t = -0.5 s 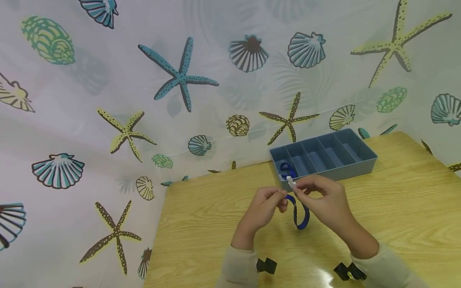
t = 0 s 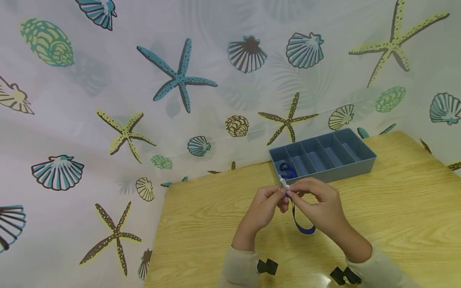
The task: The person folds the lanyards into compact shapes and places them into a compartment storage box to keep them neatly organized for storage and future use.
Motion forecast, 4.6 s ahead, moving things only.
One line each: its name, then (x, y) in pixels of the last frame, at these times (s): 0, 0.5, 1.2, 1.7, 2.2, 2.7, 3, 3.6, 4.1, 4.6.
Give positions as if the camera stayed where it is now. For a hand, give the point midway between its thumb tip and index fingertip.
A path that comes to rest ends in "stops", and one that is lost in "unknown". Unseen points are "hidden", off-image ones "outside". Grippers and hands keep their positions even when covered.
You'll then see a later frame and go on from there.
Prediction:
blue lanyard with white clip: (295, 211) (291, 209) (292, 211) (295, 211) (292, 205) (281, 205) (275, 204) (273, 194) stops
left hand: (285, 194) (284, 191) (285, 195) (289, 199) (282, 196) (268, 190) (256, 186) (249, 185) (255, 182) (251, 182)
right hand: (288, 192) (287, 194) (287, 195) (288, 194) (290, 196) (285, 214) (288, 221) (309, 203) (309, 199) (310, 196)

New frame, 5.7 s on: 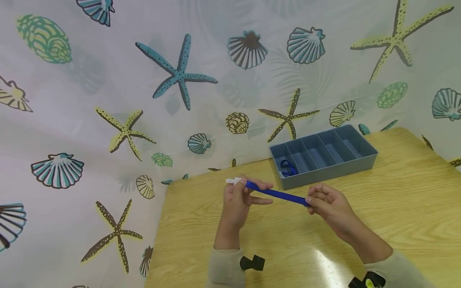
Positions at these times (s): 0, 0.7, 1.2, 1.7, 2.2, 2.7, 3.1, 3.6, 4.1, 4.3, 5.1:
blue lanyard with white clip: (272, 193) (275, 200) (277, 202) (278, 204) (277, 213) (282, 211) (285, 210) (285, 211) (283, 209) stops
left hand: (254, 182) (254, 185) (257, 187) (260, 188) (261, 189) (266, 200) (271, 205) (275, 208) stops
right hand: (304, 195) (313, 199) (312, 190) (311, 191) (303, 202) (297, 205) (290, 203) stops

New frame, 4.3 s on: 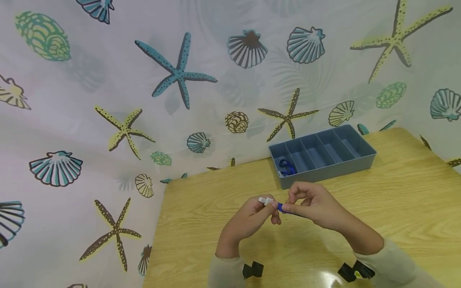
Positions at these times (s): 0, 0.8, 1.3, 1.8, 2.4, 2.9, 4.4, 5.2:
blue lanyard with white clip: (281, 208) (280, 206) (279, 204) (279, 205) (280, 207) (282, 209) (276, 198) (284, 205)
left hand: (277, 207) (275, 205) (276, 205) (275, 204) (277, 208) (279, 210) (264, 200) (271, 204)
right hand: (287, 203) (288, 200) (283, 201) (281, 201) (280, 203) (280, 204) (295, 197) (283, 208)

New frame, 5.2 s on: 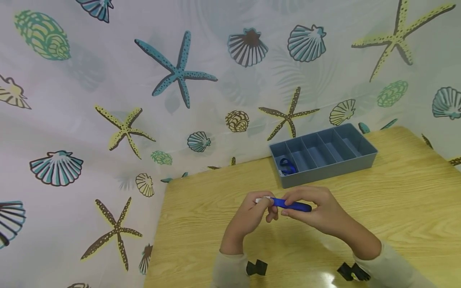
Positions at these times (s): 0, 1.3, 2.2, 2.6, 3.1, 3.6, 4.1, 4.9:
left hand: (272, 203) (273, 204) (270, 205) (274, 207) (276, 209) (282, 213) (280, 209) (272, 204)
right hand: (284, 208) (287, 207) (301, 210) (293, 210) (292, 213) (293, 204) (292, 205) (296, 195)

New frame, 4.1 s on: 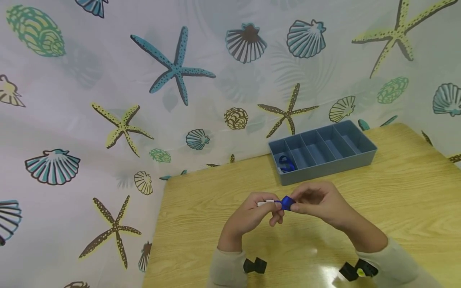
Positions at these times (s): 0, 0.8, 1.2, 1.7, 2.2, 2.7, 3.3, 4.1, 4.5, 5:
blue lanyard with white clip: (284, 203) (282, 199) (281, 200) (279, 197) (279, 198) (282, 206) (287, 216) (286, 209) (282, 204) (279, 204)
left hand: (279, 208) (271, 202) (269, 200) (268, 200) (268, 201) (274, 207) (275, 214) (277, 212) (277, 208) (277, 206)
right hand: (290, 203) (295, 193) (290, 201) (297, 198) (300, 198) (290, 203) (290, 216) (289, 205) (288, 201) (284, 201)

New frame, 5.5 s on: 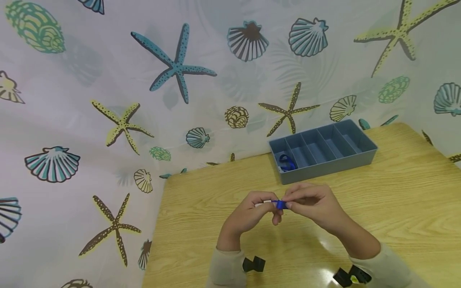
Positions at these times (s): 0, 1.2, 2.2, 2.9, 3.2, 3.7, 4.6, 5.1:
blue lanyard with white clip: (279, 204) (281, 196) (281, 195) (283, 187) stops
left hand: (279, 206) (282, 196) (282, 193) (285, 194) (285, 192) (284, 190) (284, 192) (279, 188)
right hand: (284, 202) (288, 195) (286, 197) (286, 193) (286, 188) stops

